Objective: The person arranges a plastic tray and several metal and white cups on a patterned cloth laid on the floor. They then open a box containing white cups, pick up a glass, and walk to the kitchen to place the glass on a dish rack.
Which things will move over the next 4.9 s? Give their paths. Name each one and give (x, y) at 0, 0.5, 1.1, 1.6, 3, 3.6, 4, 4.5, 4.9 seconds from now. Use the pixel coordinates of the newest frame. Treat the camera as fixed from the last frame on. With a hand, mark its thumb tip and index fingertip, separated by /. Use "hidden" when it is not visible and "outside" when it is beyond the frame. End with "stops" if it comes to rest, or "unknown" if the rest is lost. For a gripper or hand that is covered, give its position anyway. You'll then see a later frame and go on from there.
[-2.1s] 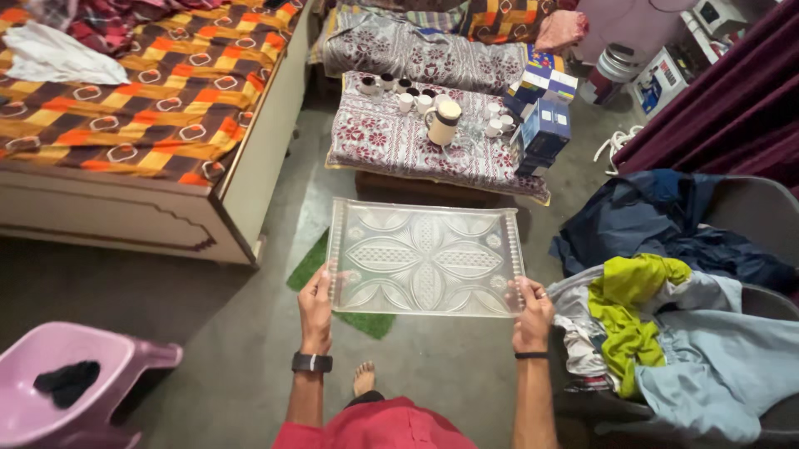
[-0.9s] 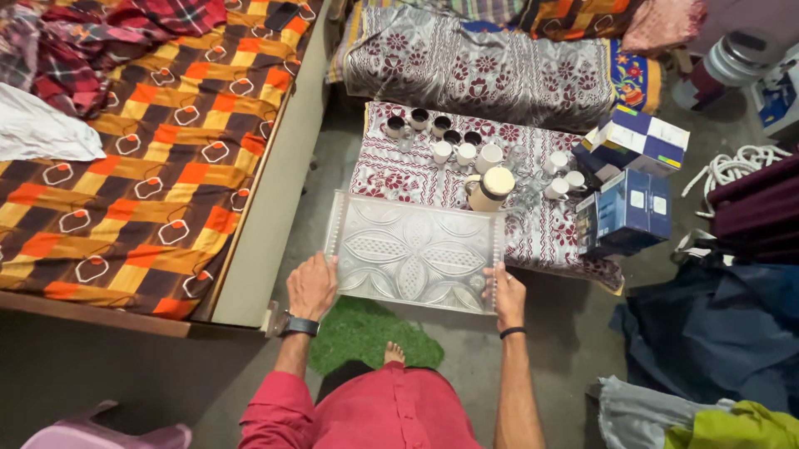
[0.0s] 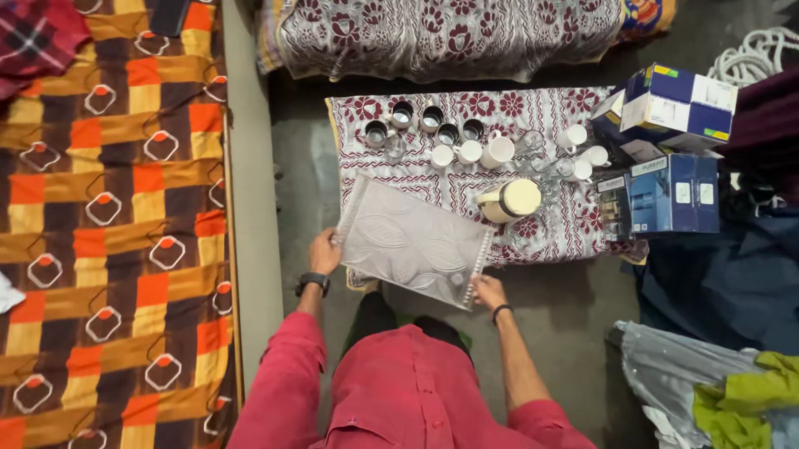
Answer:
clear patterned plastic tray: (412, 242) (404, 236) (402, 228) (399, 223) stops
left hand: (335, 240)/(337, 228) (342, 217)/(339, 210) (369, 216)/(365, 207) (397, 252)/(397, 241) (493, 228)/(495, 216) (469, 195)/(466, 181) (486, 183)/(479, 171) (484, 198)/(477, 185) (484, 194)/(476, 183)
right hand: (469, 272)/(465, 276) (446, 257)/(444, 257) (449, 247)/(452, 243) (479, 258)/(475, 254) (586, 285)/(586, 279) (559, 214)/(551, 223) (529, 200)/(546, 185) (520, 213)/(527, 166) (525, 199)/(541, 158)

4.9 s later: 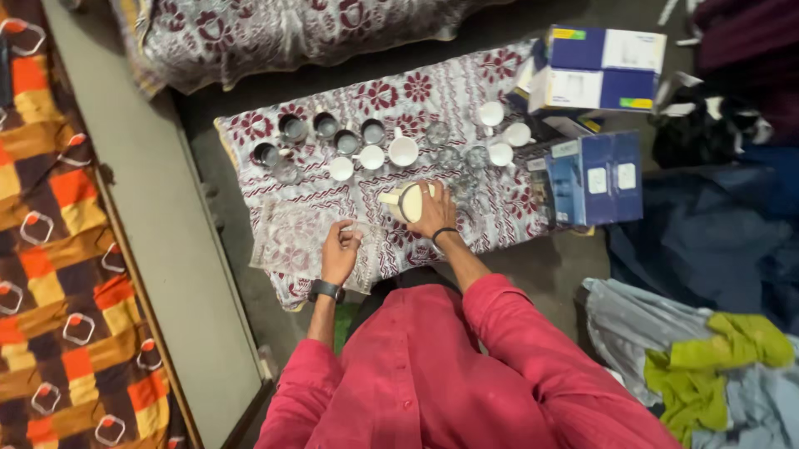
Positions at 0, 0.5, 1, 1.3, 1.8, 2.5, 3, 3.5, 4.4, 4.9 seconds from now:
cream thermos jug: (409, 202) (476, 229) (528, 225) (524, 216) (521, 214) (530, 214) stops
left hand: (358, 236)/(350, 223) (398, 236)/(396, 222) (423, 229)/(416, 215) (429, 241)/(419, 228) (443, 247)/(430, 234) (439, 250)/(427, 237) (411, 243)/(400, 229) (399, 238)/(389, 223) (386, 235)/(377, 219) (372, 238)/(359, 224)
right hand: (410, 228)/(420, 181) (465, 255)/(513, 225) (519, 241)/(566, 217) (520, 233)/(563, 208) (517, 230)/(561, 197) (513, 225)/(533, 194) (494, 228)/(514, 200) (484, 225)/(505, 201) (477, 237)/(489, 224) (459, 200)/(469, 182)

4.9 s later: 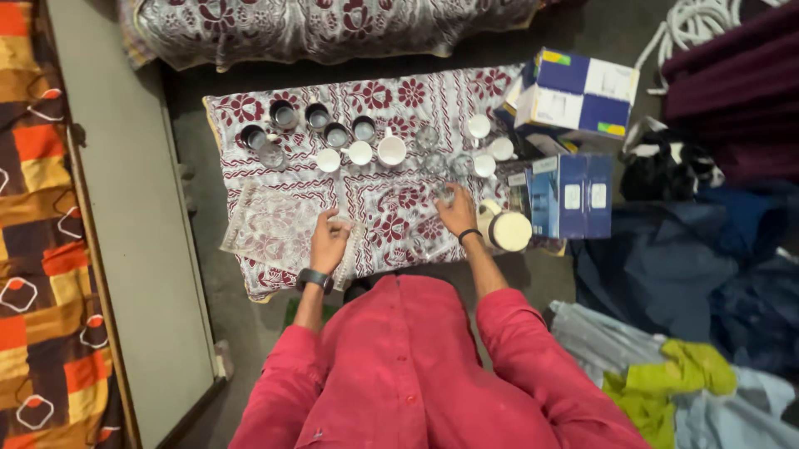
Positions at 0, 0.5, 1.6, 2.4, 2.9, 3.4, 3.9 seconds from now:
clear drinking glass: (433, 163) (435, 163) (372, 203) (266, 154) stops
left hand: (348, 227)/(336, 212) (350, 247)/(337, 236) (322, 231)/(310, 216) (201, 267)/(196, 258) (201, 261)/(196, 250) (246, 232)/(242, 217) (327, 218)/(324, 204)
right hand: (438, 201)/(449, 184) (431, 171)/(446, 150) (360, 217)/(374, 189) (222, 176)/(231, 147) (231, 173)/(234, 144) (286, 200)/(299, 184) (390, 193)/(404, 181)

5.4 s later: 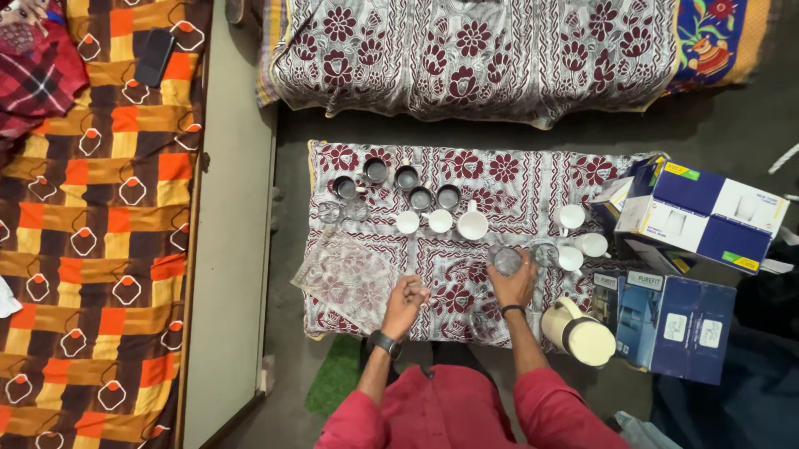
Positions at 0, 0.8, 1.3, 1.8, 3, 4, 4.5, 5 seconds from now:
clear drinking glass: (507, 261) (367, 195) (339, 162) stops
left hand: (423, 292)/(420, 277) (320, 274)/(318, 257) (296, 292)/(294, 280) (293, 291)/(292, 277) (419, 291)/(421, 271) (455, 289)/(454, 271) (440, 306)/(436, 289) (434, 312)/(430, 292)
right hand: (489, 267)/(520, 249) (343, 209)/(359, 180) (321, 176)/(331, 147) (313, 177)/(333, 147) (487, 298)/(499, 289) (541, 295)/(558, 287) (538, 277)/(561, 257) (535, 267)/(558, 246)

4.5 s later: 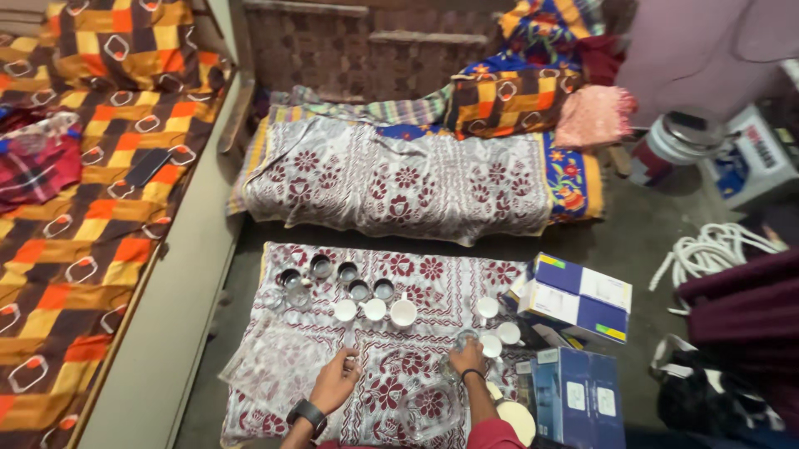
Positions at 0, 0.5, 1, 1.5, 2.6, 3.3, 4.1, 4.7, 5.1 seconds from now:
clear drinking glass: (466, 339) (465, 341) (460, 341) (446, 322) (348, 320) (295, 295) (272, 278) stops
left hand: (358, 370)/(356, 354) (351, 371)/(349, 352) (353, 370)/(350, 353) (355, 360)/(356, 342) (323, 345)/(314, 315) (249, 346)/(228, 318) (199, 351)/(186, 332) (198, 356)/(189, 335) (209, 348)/(202, 325)
right hand: (449, 346)/(468, 329) (450, 343)/(469, 324) (456, 337)/(466, 319) (448, 319)/(455, 294) (313, 326)/(327, 294) (267, 297)/(285, 274) (245, 278)/(266, 259) (247, 280)/(272, 260) (262, 285)/(284, 271)

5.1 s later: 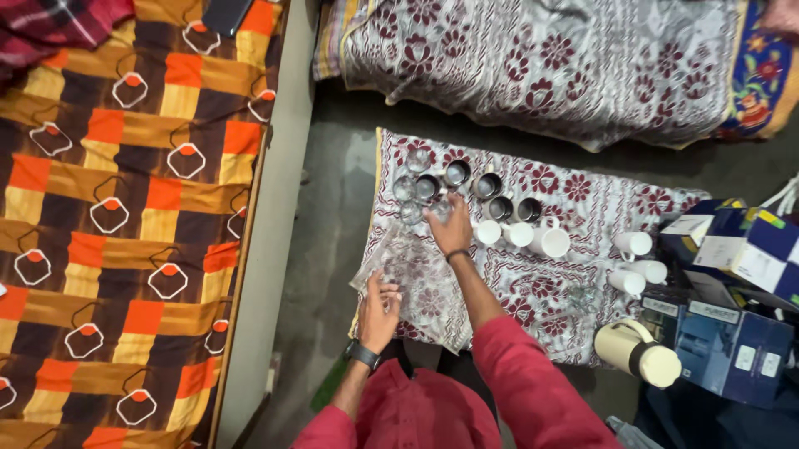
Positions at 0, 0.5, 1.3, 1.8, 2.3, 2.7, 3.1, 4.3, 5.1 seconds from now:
left hand: (396, 294)/(382, 267) (459, 312)/(454, 280) (563, 406)/(570, 385) (584, 438)/(587, 420) (649, 410)/(659, 398) (671, 393)/(688, 390) (745, 426)/(766, 417) outside outside
right hand: (426, 212)/(451, 196) (503, 281)/(523, 273) (609, 383)/(611, 374) (632, 417)/(628, 409) (692, 434)/(687, 427) (704, 430)/(697, 424) (733, 434)/(726, 427) outside outside

